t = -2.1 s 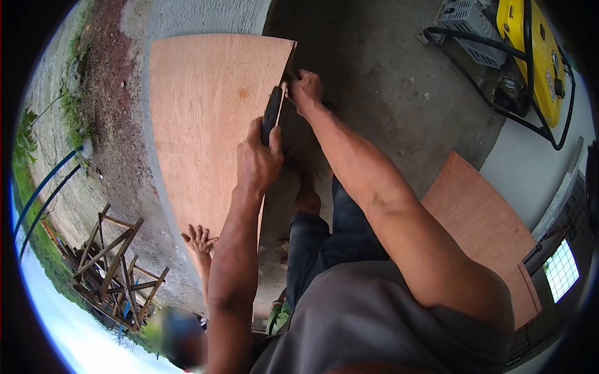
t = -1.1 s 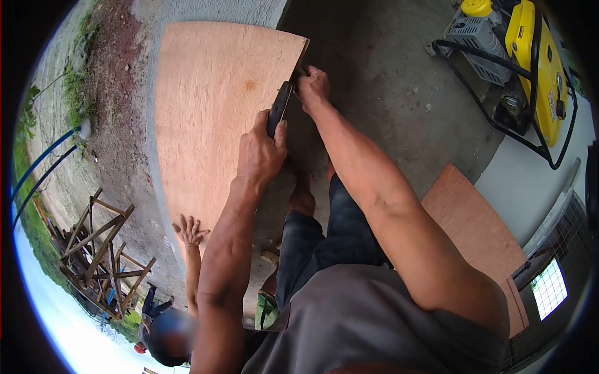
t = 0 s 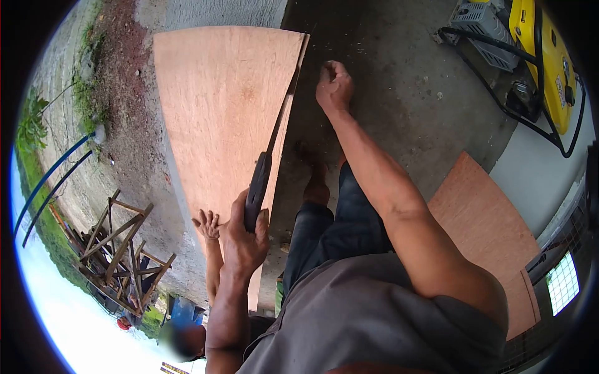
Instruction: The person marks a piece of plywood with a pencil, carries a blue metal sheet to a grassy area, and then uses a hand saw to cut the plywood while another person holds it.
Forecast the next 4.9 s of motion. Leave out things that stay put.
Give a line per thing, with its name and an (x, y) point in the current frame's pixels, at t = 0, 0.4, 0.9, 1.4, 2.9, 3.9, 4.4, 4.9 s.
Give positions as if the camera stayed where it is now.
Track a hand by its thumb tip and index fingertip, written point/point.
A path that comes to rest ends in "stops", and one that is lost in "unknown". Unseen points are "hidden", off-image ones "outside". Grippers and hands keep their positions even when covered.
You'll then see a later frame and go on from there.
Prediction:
hand saw with black handle: (261, 175) (275, 151) (274, 143) (274, 140) (283, 128) (271, 170) (264, 197) (270, 188)
left hand: (264, 208)/(248, 189) (277, 171)/(266, 151) (275, 161)/(267, 151) (276, 159)/(266, 147) (281, 153)/(273, 139) (272, 193)/(264, 176) (266, 217)/(258, 200) (271, 213)/(259, 193)
right hand: (322, 68)/(325, 64) (284, 77)/(250, 54) (287, 73)/(250, 55) (285, 73)/(247, 55) (286, 71)/(250, 54) (285, 79)/(251, 54) (285, 75)/(250, 56) (286, 66)/(304, 36)

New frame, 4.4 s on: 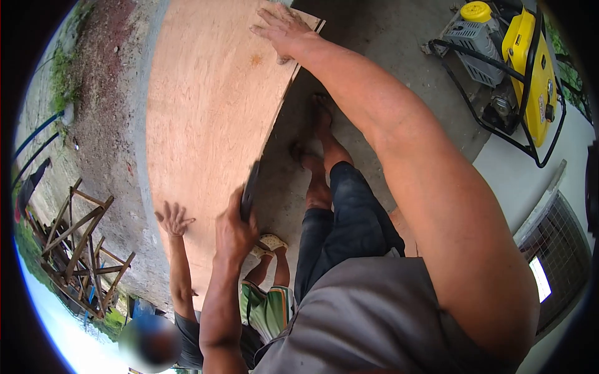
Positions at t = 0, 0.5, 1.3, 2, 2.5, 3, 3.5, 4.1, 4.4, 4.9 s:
hand saw with black handle: (251, 184) (258, 174) (254, 171) (240, 160) (240, 158) (245, 146) (247, 140) (235, 173) (236, 169) (237, 167)
left hand: (252, 208)/(243, 187) (257, 204)/(244, 179) (256, 202)/(241, 177) (245, 188)/(231, 166) (242, 178)/(231, 162) (243, 166)/(236, 154) (248, 158)/(241, 147) (236, 195)/(228, 181) (236, 188)/(228, 174) (239, 184)/(230, 171)
right hand: (284, 56)/(252, 29) (290, 44)/(314, 19) (288, 34)/(311, 15) (275, 29)/(299, 11) (260, 70)/(266, 20) (267, 66)/(266, 21) (268, 62)/(267, 21) (265, 63)/(264, 19) (265, 73)/(266, 17) (262, 73)/(265, 18)

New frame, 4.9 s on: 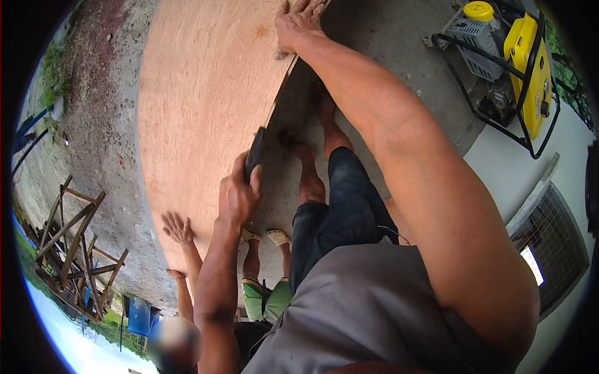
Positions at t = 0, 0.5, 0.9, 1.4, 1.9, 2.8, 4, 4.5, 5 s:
hand saw with black handle: (256, 149) (260, 143) (245, 186) (234, 249) (228, 239) (233, 238) (251, 174) (252, 180) (252, 175)
left hand: (258, 167)/(248, 153) (260, 172)/(249, 158) (248, 205)/(237, 188) (237, 269)/(223, 249) (236, 259)/(218, 240) (238, 255)/(222, 237) (255, 190)/(244, 176) (253, 204)/(242, 190) (253, 198)/(242, 185)

